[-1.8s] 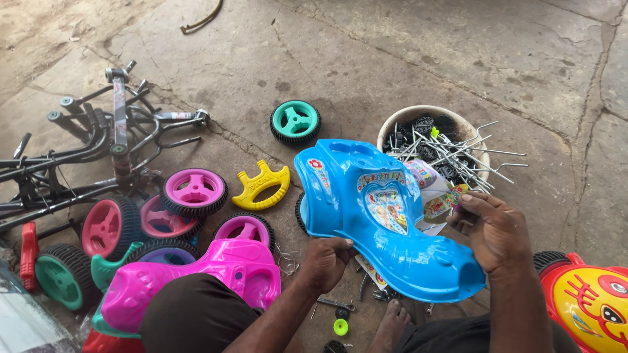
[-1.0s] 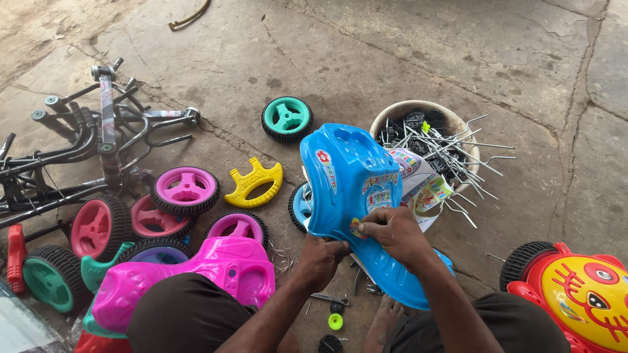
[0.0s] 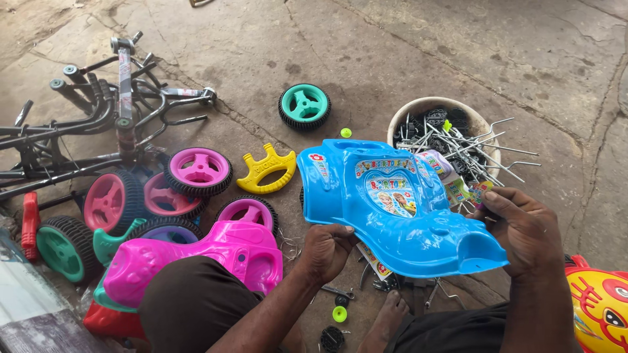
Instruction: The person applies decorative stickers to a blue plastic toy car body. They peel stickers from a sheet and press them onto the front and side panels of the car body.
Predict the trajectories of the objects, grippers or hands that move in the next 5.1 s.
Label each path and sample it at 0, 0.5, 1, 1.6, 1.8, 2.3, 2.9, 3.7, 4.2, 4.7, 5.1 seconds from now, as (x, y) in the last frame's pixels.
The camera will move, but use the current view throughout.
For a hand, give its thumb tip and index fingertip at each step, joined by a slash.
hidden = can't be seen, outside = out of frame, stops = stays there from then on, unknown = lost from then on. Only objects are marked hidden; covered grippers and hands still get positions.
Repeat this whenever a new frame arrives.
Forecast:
blue plastic toy car body: (391, 207) (378, 217) (380, 214) (374, 210) (376, 212) (377, 215) (369, 215) (371, 214) (367, 218) (352, 218) (352, 213)
small colorful sticker: (481, 191) (457, 194) (443, 199) (436, 202) (436, 201) (372, 217) (357, 221) (356, 222) (357, 226) (328, 227) (325, 216)
left hand: (350, 227)/(356, 209) (359, 221)/(347, 198) (349, 221)/(354, 210) (344, 217)/(346, 212) (354, 229)/(355, 218) (359, 238)/(362, 225) (354, 234)/(358, 230) (354, 237)/(358, 236) (352, 238)/(354, 227) (321, 211)/(329, 214) (321, 208)/(328, 220)
right hand: (491, 196)/(484, 193) (468, 198)/(463, 195) (452, 200)/(449, 197) (444, 202)/(440, 199) (442, 202)/(437, 200) (377, 215)/(374, 215) (362, 220)/(361, 219) (360, 224)/(363, 222) (354, 236)/(371, 226) (335, 246)/(353, 228) (354, 226)/(353, 219)

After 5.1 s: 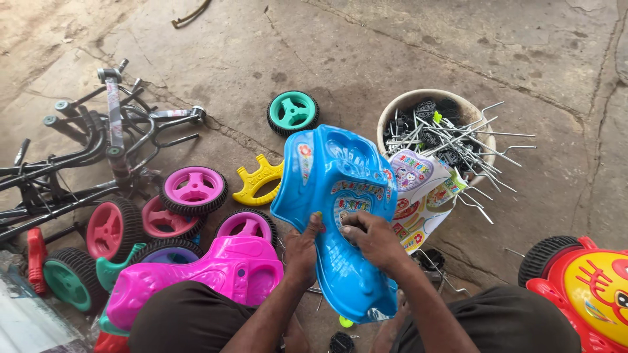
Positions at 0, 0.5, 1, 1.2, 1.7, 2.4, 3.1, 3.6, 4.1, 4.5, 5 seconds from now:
blue plastic toy car body: (345, 218) (344, 207) (341, 196) (342, 198) (338, 197) (330, 202) (325, 189) (275, 190) (265, 184) stops
small colorful sticker: (319, 223) (315, 211) (300, 198) (299, 201) (292, 199) (286, 211) hidden hidden hidden hidden hidden
printed sticker sheet: (420, 196) (420, 196) (420, 196) (420, 196) (420, 196) (420, 196) (420, 196) (420, 196) (384, 199) (393, 205) (399, 196)
left hand: (314, 216)/(323, 226) (298, 203)/(319, 210) (299, 201)/(295, 188) (284, 192)/(298, 191) (297, 202)/(284, 185) (273, 191)/(285, 189) (265, 192)/(257, 188) (286, 203)/(274, 196) (340, 262)/(324, 252) (357, 247)/(344, 247) (345, 211)/(344, 199)
right hand: (349, 231)/(348, 223) (390, 212)/(386, 213) (379, 217)/(373, 206) (377, 220)/(373, 203) (373, 224)/(369, 209) (368, 224)/(361, 210) (336, 218)/(336, 206) (324, 242)/(324, 243) (359, 217)/(362, 211) (384, 219)/(382, 214) (387, 229)/(392, 217)

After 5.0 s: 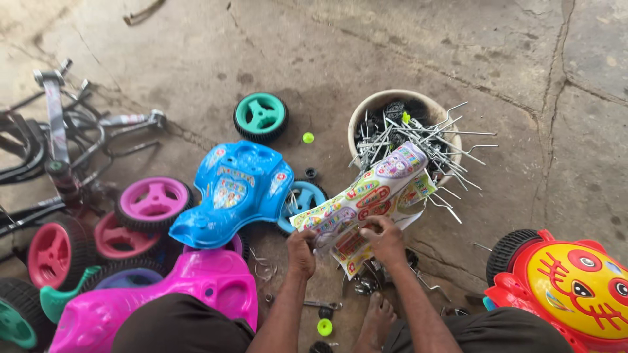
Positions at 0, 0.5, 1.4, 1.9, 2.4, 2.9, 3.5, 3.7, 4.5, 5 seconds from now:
printed sticker sheet: (368, 204) (395, 211) (393, 216) (396, 220) (398, 223) (393, 223) (392, 222) (387, 215) (406, 213) (365, 229)
left hand: (316, 220)/(315, 207) (343, 216)/(342, 202) (337, 212)/(349, 203) (335, 215)/(356, 202) (338, 221)/(358, 207) (341, 226)/(354, 217) (346, 228)/(357, 213) (331, 207)/(338, 198) (313, 215)/(316, 210) (306, 219)/(313, 202)
right hand: (360, 234)/(364, 221) (344, 225)/(350, 212) (361, 213)/(362, 206) (362, 211)/(363, 194) (367, 214)/(364, 201) (366, 219)/(365, 210) (365, 220)/(367, 213) (379, 204)/(381, 201) (353, 223)/(354, 201) (369, 220)/(363, 219)

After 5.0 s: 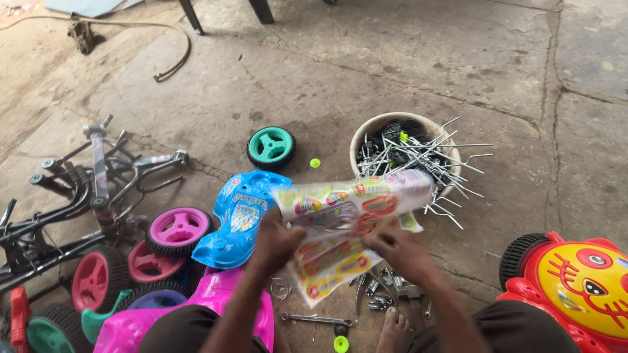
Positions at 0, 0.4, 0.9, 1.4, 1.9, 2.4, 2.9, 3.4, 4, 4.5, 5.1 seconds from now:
printed sticker sheet: (348, 224) (341, 251) (362, 228) (358, 231) (355, 235) (358, 239) (358, 240) (362, 238) (335, 277) stops
left hand: (310, 230)/(316, 214) (324, 193)/(332, 180) (353, 253)/(341, 234) (353, 248)/(341, 227) (351, 243)/(341, 221) (350, 239)/(349, 230) (336, 231)/(341, 235) (325, 225)/(332, 230) (337, 236)/(340, 243) (327, 226)/(332, 237) (322, 217)/(330, 218)
right hand: (369, 228)/(366, 229) (361, 240)/(356, 212) (376, 229)/(358, 215) (364, 233)/(364, 219) (359, 236)/(363, 218) (360, 238)/(362, 226) (357, 242)/(359, 228) (366, 239)/(366, 226) (398, 228)/(390, 213) (366, 231)/(366, 222) (355, 240)/(354, 229)

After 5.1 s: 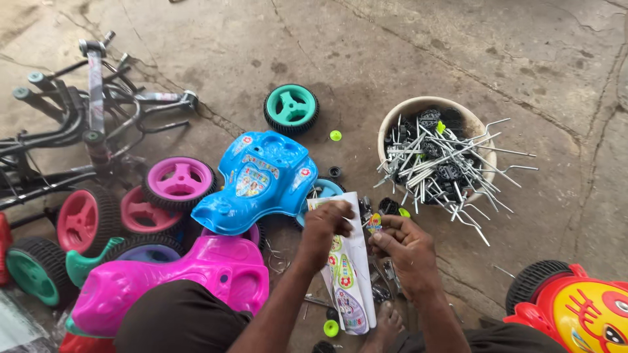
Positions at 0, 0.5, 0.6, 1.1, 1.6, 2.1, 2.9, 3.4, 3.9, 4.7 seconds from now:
small colorful sticker: (373, 224) (360, 228) (362, 229) (363, 231) (364, 233) (368, 239) stops
left hand: (346, 206)/(354, 208) (355, 231)/(361, 234) (357, 232)/(362, 235) (357, 237)/(362, 249) (366, 241)/(370, 243) (362, 244)/(361, 242) (354, 238)/(366, 247) stops
right hand: (376, 237)/(376, 224) (368, 245)/(368, 233) (371, 244)/(371, 233) (375, 250)/(372, 241) (374, 247)/(372, 238) (374, 247)/(375, 236) (374, 254)/(373, 247) (376, 254)/(374, 249) (374, 255)/(371, 250) (373, 253)/(371, 244)

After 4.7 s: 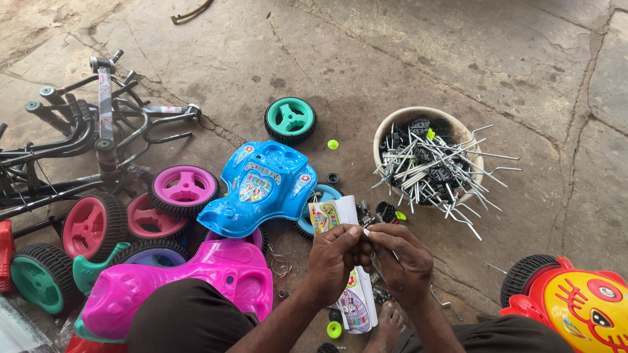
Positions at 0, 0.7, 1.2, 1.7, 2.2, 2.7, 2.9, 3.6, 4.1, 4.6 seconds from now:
small colorful sticker: (366, 232) (365, 232) (366, 232) (369, 233) (369, 232) (364, 236) (359, 238) (367, 241) stops
left hand: (355, 229)/(366, 238) (356, 230)/(366, 240) (357, 229)/(365, 239) (362, 232)/(371, 243) (361, 230)/(371, 241) (359, 235)/(364, 242) (357, 237)/(359, 244) (369, 246)/(363, 250) (367, 246)/(366, 251) (363, 241)/(368, 246)

